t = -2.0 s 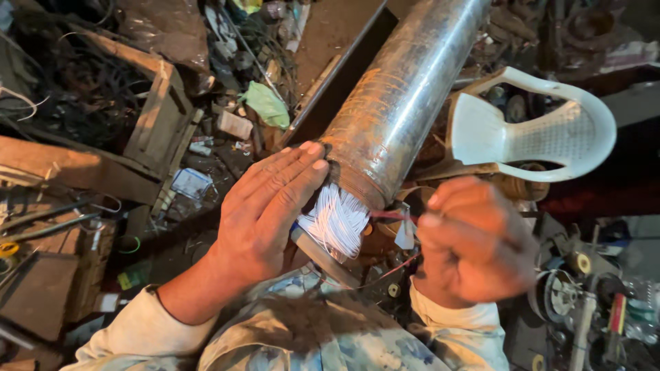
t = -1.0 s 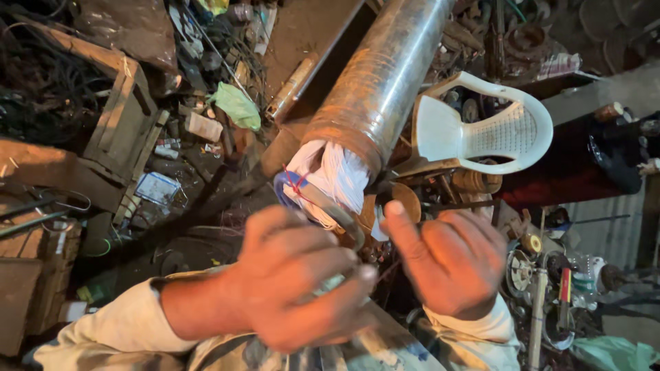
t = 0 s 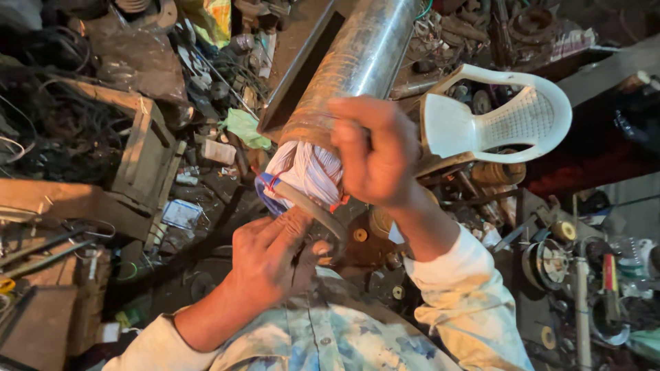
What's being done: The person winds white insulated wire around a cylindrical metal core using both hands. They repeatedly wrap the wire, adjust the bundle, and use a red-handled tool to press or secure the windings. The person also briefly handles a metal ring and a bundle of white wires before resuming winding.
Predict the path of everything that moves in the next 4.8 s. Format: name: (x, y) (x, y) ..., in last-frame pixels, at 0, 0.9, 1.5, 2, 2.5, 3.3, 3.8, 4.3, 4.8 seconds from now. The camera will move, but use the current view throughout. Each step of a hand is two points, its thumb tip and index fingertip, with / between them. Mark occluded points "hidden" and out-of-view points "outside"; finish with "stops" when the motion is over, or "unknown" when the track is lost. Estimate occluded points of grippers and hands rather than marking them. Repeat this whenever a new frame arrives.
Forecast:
thin red tying wire: (322, 111) (292, 105) (336, 132) (341, 166) (349, 161) (351, 187) (340, 178) (289, 224) (298, 235)
flat grey cable with blue leads: (311, 209) (304, 212) (304, 207) (307, 210) (311, 210) (304, 205) (308, 196) (304, 209) (304, 209)
left hand: (328, 241)/(311, 208) (314, 238)/(308, 212) (314, 234)/(308, 199) (320, 231)/(317, 204) (328, 236)/(321, 202) (294, 204)/(298, 199) (301, 198)/(301, 192) (276, 228)/(279, 225) (293, 234)/(295, 247)
right hand: (357, 126)/(355, 113) (321, 113)/(322, 98) (354, 111)/(348, 106) (355, 163)/(363, 155) (374, 159)/(367, 155) (358, 186)/(368, 185) (354, 191)/(350, 183) (371, 200)/(371, 187) (336, 238)/(340, 229)

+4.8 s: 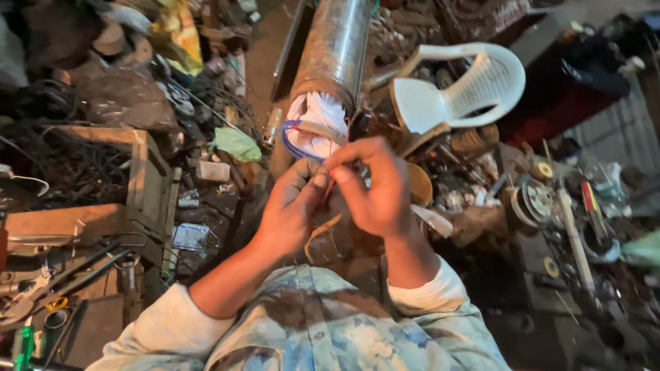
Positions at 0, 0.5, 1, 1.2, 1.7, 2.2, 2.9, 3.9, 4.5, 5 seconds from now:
thin red tying wire: (324, 171) (317, 175) (366, 126) (361, 135) (359, 124) (338, 139) (326, 158) (335, 147) (344, 143) (358, 147)
flat grey cable with blue leads: (327, 132) (327, 132) (327, 132) (327, 132) (324, 140) (315, 144) (318, 137) hidden hidden hidden
left hand: (320, 172)/(322, 184) (297, 162)/(303, 171) (307, 178)/(305, 163) (307, 180)/(308, 159) (305, 176)/(311, 148) (301, 171)/(306, 158) (305, 177)/(313, 164) (316, 168)/(322, 139) (336, 140)/(340, 126) (341, 153)/(351, 136)
right hand: (354, 164)/(356, 156) (331, 182)/(326, 175) (380, 141)/(381, 133) (378, 146)/(375, 139) (376, 134)/(372, 127) (351, 131)/(345, 128) (328, 175)/(328, 159) (343, 155)/(348, 143) (348, 150)/(351, 143) (358, 158)/(359, 152)

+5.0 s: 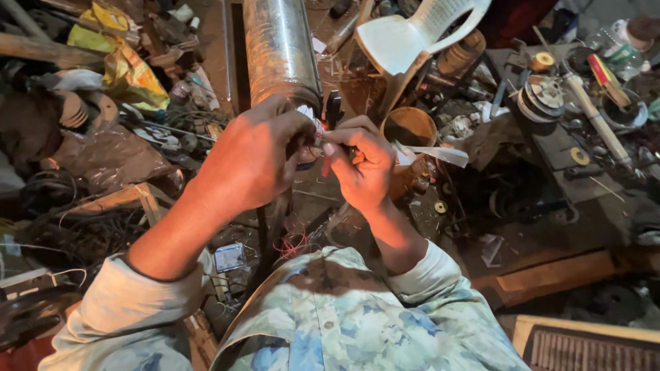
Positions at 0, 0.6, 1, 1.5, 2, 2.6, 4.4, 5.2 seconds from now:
thin red tying wire: (321, 136) (347, 155) (346, 158) (341, 169) (342, 162) (355, 152) (372, 182) (377, 181)
left hand: (305, 151)/(306, 129) (335, 141)/(341, 122) (337, 146)/(345, 127) (362, 129)/(373, 109) (326, 149)/(339, 116) (343, 153)/(350, 132) (358, 108)/(356, 105) (366, 100)/(370, 90)
right hand: (328, 144)/(325, 138) (355, 170)/(358, 165) (351, 167)/(366, 160) (321, 211)/(327, 210) (344, 198)/(346, 189) (366, 154)/(369, 150) (397, 178)/(395, 186) (396, 152)/(380, 161)

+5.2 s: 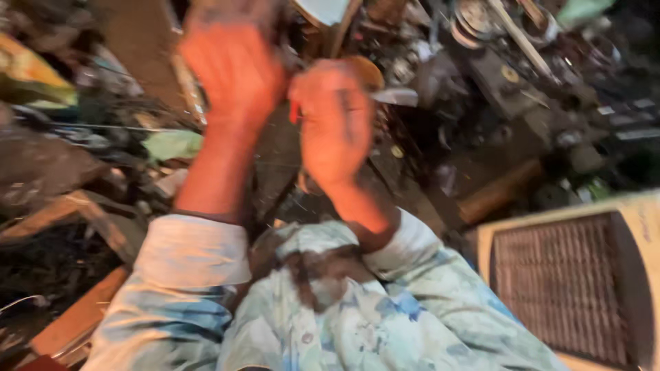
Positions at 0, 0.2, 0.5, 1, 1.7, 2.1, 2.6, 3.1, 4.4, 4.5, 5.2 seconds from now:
thin red tying wire: (315, 138) (316, 137) (319, 136) (317, 43) (300, 35) (288, 30) (299, 34) (284, 25) (307, 16) (310, 10) (318, 8)
flat grey cable with blue leads: hidden hidden hidden (324, 84) (325, 87) (323, 90) (323, 90) (323, 90) (289, 17) (290, 13) (291, 9)
right hand: (330, 91)/(313, 110) (327, 107)/(309, 119) (344, 115)/(338, 136) (381, 34)/(363, 67) (313, 42)/(302, 18) (300, 28)/(299, 21) (298, 35)/(299, 21) (280, 17)/(288, 8) (316, 21)/(316, 10) (318, 19)/(316, 10) outside

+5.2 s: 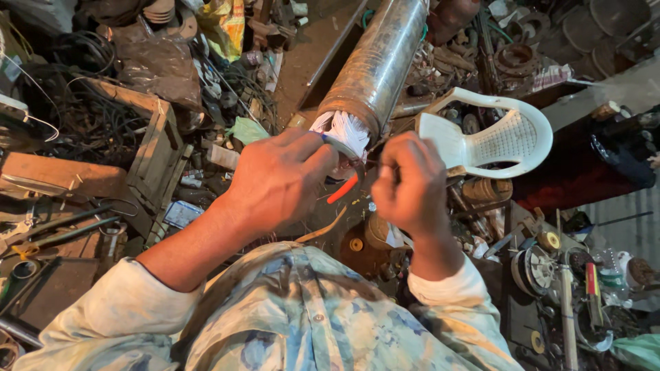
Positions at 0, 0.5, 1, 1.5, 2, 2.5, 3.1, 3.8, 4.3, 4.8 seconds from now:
thin red tying wire: (366, 165) (366, 186) (359, 178) (347, 183) (298, 143) (307, 147) (317, 150) (318, 158) (335, 238) (352, 312)
red-handled pliers: (352, 179) (344, 171) (340, 167) (337, 164) (449, 144) (406, 208) (332, 199) (323, 178) (406, 178) (349, 151)
flat grey cable with blue leads: (343, 149) (326, 149) stops
left hand: (318, 176)/(326, 160) (351, 190)/(351, 190) (328, 202)/(324, 190) (346, 192)/(340, 163) (298, 157)/(303, 138) (330, 157)/(308, 154) (312, 163)/(302, 159) (315, 171)/(308, 165) (274, 355)/(278, 362) (342, 322)/(334, 325)
right hand: (386, 168)/(389, 166) (431, 178)/(416, 187) (407, 186)/(407, 196) (328, 185)/(322, 176) (428, 160)/(422, 153) (401, 231)/(388, 203) (355, 241)/(318, 195) (334, 215)/(315, 200) (384, 200)/(387, 173) (333, 166)/(340, 159)

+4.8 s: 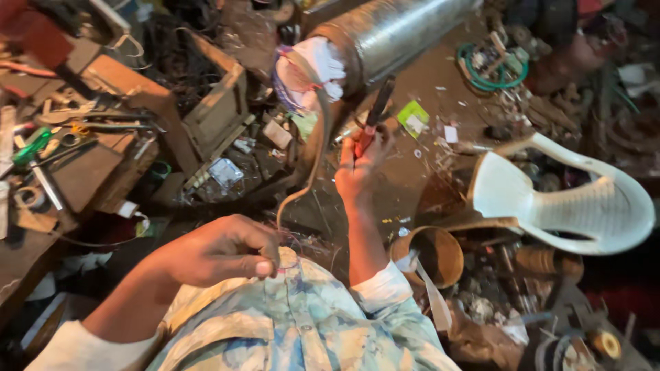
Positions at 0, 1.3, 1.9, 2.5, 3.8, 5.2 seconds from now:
thin red tying wire: (286, 270) (280, 245) (283, 246) (301, 226) (330, 96) (375, 211)
red-handled pliers: (370, 128) (344, 145) stops
left hand: (267, 271)/(263, 277) (286, 122)/(285, 116) (293, 124)/(309, 93) (281, 108)/(283, 101) (285, 114)/(312, 91) (314, 85)/(327, 37)
right hand: (349, 141)/(359, 135) (313, 232)/(306, 229) (313, 236)/(309, 231) (313, 233)/(306, 229) (314, 118)/(311, 97) (433, 213)/(450, 207)

